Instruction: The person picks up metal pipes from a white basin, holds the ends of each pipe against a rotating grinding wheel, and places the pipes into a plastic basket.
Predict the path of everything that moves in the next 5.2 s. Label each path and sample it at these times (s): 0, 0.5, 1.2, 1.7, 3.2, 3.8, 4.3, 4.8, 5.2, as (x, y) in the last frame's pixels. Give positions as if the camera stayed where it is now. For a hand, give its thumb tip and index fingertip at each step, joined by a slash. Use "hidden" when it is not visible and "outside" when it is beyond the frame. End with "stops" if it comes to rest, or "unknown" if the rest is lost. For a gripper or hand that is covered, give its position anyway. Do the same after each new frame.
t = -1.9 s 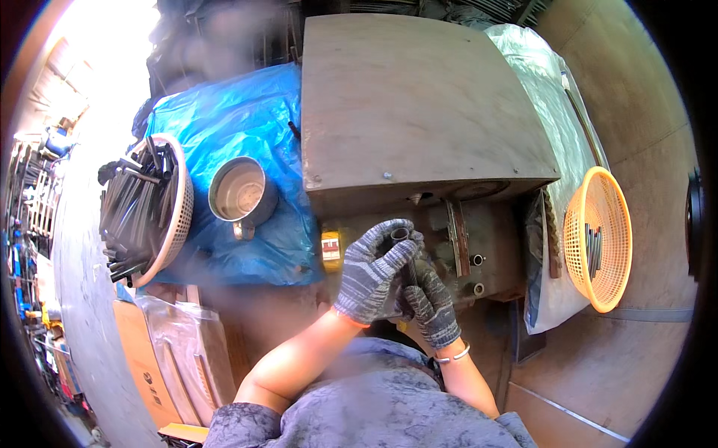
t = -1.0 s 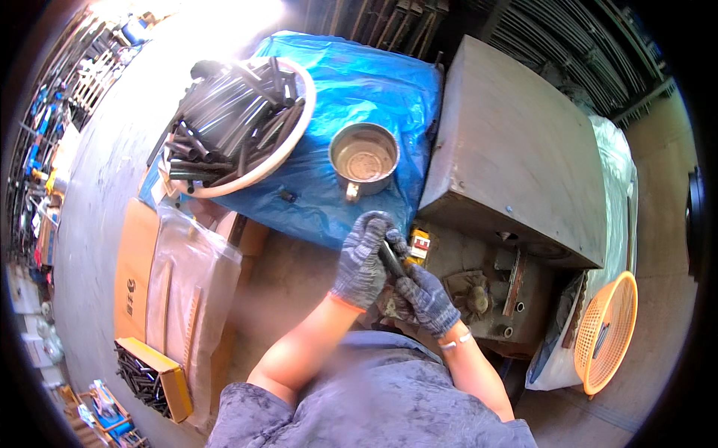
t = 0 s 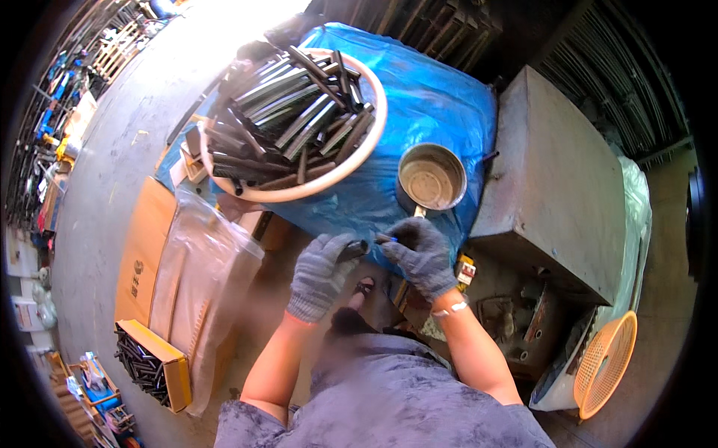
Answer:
dark metal pipe: (346, 253) (411, 265) (415, 271) (416, 274) (427, 268) (426, 267) stops
short dark metal sleeve: (385, 239) (487, 291) (493, 308) (488, 316) (452, 318) stops
left hand: (352, 260)/(353, 240) (442, 280)/(457, 261) (446, 296)/(468, 274) (449, 313)/(480, 292) (444, 249)/(457, 251) (444, 249)/(458, 250) (445, 250)/(455, 252) (443, 252)/(454, 253) (439, 253)/(453, 254)
right hand: (384, 247)/(390, 228) (472, 300)/(481, 288) (478, 315)/(487, 305) (469, 317)/(479, 304) (443, 325)/(456, 310) (444, 324)/(454, 311) stops

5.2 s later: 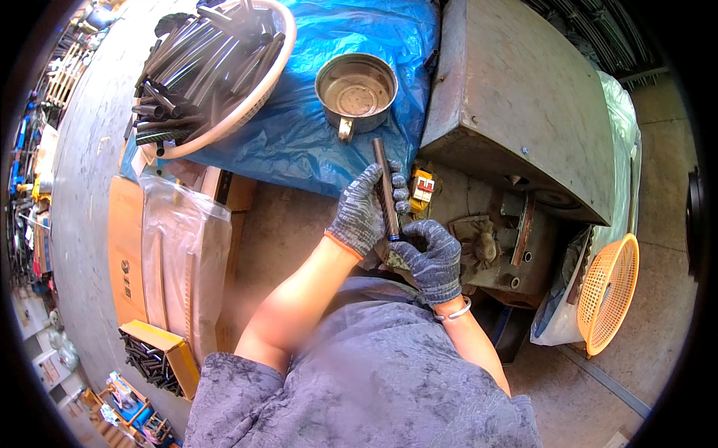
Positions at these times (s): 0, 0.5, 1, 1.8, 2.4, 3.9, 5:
dark metal pipe: (386, 188) (383, 188) (382, 188) (463, 230) (617, 272) stops
dark metal pipe: hidden hidden hidden hidden hidden (329, 73) (527, 248)
short dark metal sleeve: (394, 239) (392, 240) hidden hidden hidden (334, 183) (334, 183)
left hand: (378, 166)/(397, 167) (378, 166)/(392, 172) (379, 169)/(388, 164) (463, 248)/(500, 233) (414, 257)/(440, 233) (306, 72)/(319, 63) (513, 270)/(522, 247)
right hand: (397, 247)/(405, 234) (395, 247)/(402, 234) (391, 242)/(400, 227) (515, 276)/(503, 268) (563, 259)/(557, 255) (392, 236)/(394, 224) (517, 271)/(523, 263)

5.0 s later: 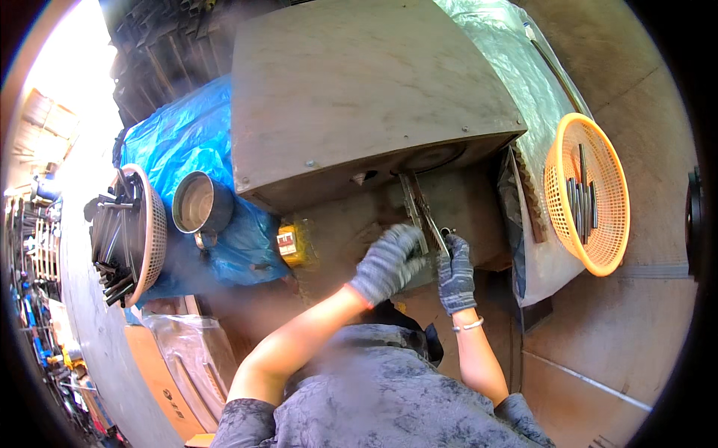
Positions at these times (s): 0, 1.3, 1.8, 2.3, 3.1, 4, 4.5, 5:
dark metal pipe: (433, 227) (411, 204) stops
left hand: (423, 261)/(421, 232) (423, 225)/(414, 218) (426, 223)/(413, 213) stops
right hand: (439, 255)/(444, 241) (417, 241)/(428, 232) stops

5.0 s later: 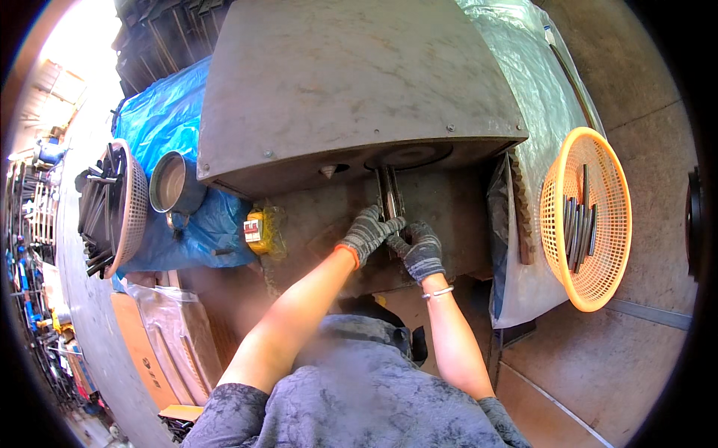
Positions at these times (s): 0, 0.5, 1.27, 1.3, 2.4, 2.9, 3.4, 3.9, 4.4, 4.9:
dark metal pipe: (389, 199) (388, 199) (390, 199) (390, 198) (389, 199) (392, 206) (366, 218) (342, 206) (342, 209) (410, 202)
left hand: (403, 221)/(391, 217) (404, 221)/(392, 217) (403, 221)/(395, 217) (403, 221)/(395, 217) (399, 220)/(396, 215) (395, 223)/(392, 215) (373, 212)/(371, 212) (346, 206)/(353, 207) (347, 206)/(354, 209) (414, 203)/(416, 203)
right hand: (389, 240)/(403, 234) (389, 240)/(402, 234) (389, 240)/(401, 234) (389, 240)/(401, 235) (389, 241)/(404, 236) (383, 239)/(404, 222) (367, 254)/(380, 242) (343, 238)/(348, 221) (343, 241)/(348, 222) (401, 237)/(417, 217)

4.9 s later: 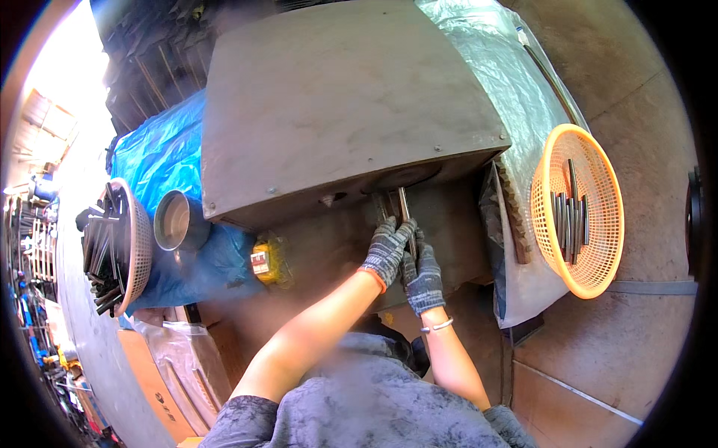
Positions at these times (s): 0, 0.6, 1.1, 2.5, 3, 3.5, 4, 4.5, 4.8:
dark metal pipe: (407, 221) (404, 206) (403, 205) (166, 224) (178, 217) (387, 237) (388, 222) stops
left hand: (411, 222)/(413, 221) (409, 205)/(413, 207) (410, 203)/(413, 207) (235, 305)/(211, 287) (216, 314)/(200, 301) (325, 299)/(319, 275) (405, 241)/(384, 235) (399, 240)/(383, 234) (392, 233)/(372, 227)
right hand: (402, 254)/(415, 234) (407, 226)/(406, 215) (409, 227)/(402, 221) (177, 215)/(172, 202) (178, 207)/(176, 199) (403, 277)/(413, 271) (397, 262)/(406, 254) stops

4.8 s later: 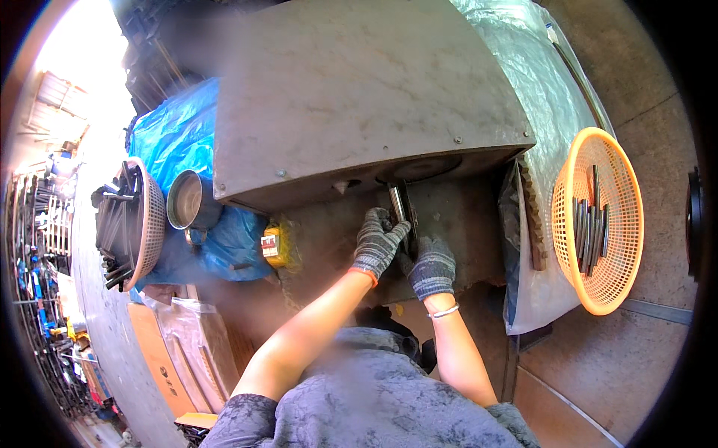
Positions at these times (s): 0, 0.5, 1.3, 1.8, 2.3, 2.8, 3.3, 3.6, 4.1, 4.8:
dark metal pipe: (401, 213) (390, 218) (314, 181) (281, 179) (288, 179) (291, 192) (286, 196) (290, 194) (292, 191) (323, 198)
left hand: (407, 225)/(387, 216) (404, 226)/(407, 203) (298, 192)/(326, 131) (262, 179)/(284, 126) (279, 167)/(293, 139) (283, 177)/(290, 168) (279, 180)/(284, 172) (285, 185)/(290, 168) (289, 182)/(292, 164) (326, 188)/(327, 175)
right hand: (409, 257)/(418, 246) (388, 267)/(398, 248) (330, 261)/(333, 240) (318, 259)/(328, 234) (323, 250)/(324, 236) (321, 247)/(329, 239) (312, 250)/(321, 241) (312, 250)/(319, 242) (319, 245)/(316, 239) (348, 254)/(347, 243)

